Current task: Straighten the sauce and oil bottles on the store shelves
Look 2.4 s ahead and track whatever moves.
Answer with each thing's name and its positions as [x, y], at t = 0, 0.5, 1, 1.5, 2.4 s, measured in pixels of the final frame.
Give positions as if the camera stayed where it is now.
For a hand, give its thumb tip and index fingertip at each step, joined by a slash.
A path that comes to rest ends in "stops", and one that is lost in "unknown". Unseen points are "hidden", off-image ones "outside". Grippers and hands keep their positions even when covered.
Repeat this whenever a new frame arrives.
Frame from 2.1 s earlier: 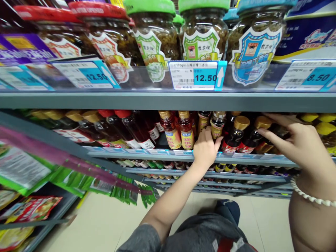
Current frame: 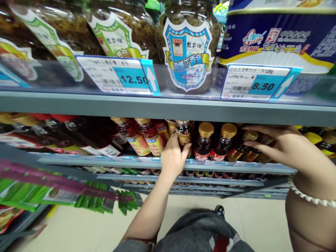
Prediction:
right hand: [249, 143]/[245, 127] [244, 144]/[254, 129] unknown

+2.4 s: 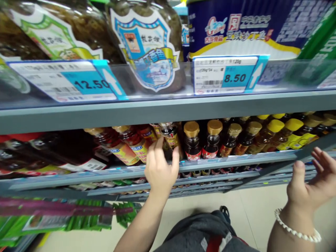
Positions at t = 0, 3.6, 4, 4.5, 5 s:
left hand: [175, 149]/[161, 137] [324, 182]/[322, 178] [234, 203]/[235, 198] [181, 251]/[187, 243] outside/[184, 251]

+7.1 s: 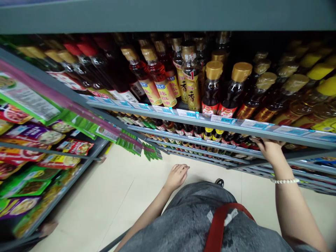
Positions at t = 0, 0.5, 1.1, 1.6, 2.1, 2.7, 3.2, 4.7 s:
left hand: [185, 171]/[189, 168] [178, 176]/[181, 172] [145, 201]/[148, 196] [158, 142]/[156, 135] [174, 124]/[167, 119] [133, 114]/[135, 113] [134, 115]/[140, 110] [120, 110]/[126, 109]
right hand: [254, 141]/[257, 134] [221, 134]/[230, 132] [199, 123]/[209, 121] [197, 139]/[197, 132] [187, 149]/[186, 138] [140, 126]/[138, 119] [142, 114]/[153, 117] [132, 123]/[127, 116]

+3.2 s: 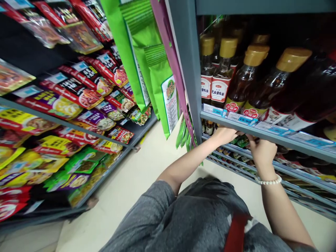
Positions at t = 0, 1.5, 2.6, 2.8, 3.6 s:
left hand: [237, 133]/[239, 127] [220, 125]/[221, 123] [207, 123]/[208, 123] [206, 125]/[209, 123] [206, 128]/[209, 123]
right hand: [248, 135]/[256, 139] [246, 148]/[250, 141] [270, 183]/[274, 177] [270, 184]/[274, 178] [287, 202]/[291, 197]

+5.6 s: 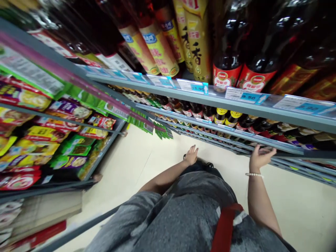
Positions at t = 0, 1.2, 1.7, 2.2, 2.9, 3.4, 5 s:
left hand: [198, 155]/[200, 145] [151, 165]/[151, 163] [139, 174]/[139, 173] [145, 160]/[146, 159] [142, 177]/[143, 176] [141, 184]/[142, 184] [142, 183]/[144, 182]
right hand: [254, 144]/[265, 146] [213, 128]/[220, 130] [217, 131]/[222, 127] [214, 133]/[218, 132] [169, 116]/[174, 119] [168, 117]/[175, 118] [155, 110]/[163, 112]

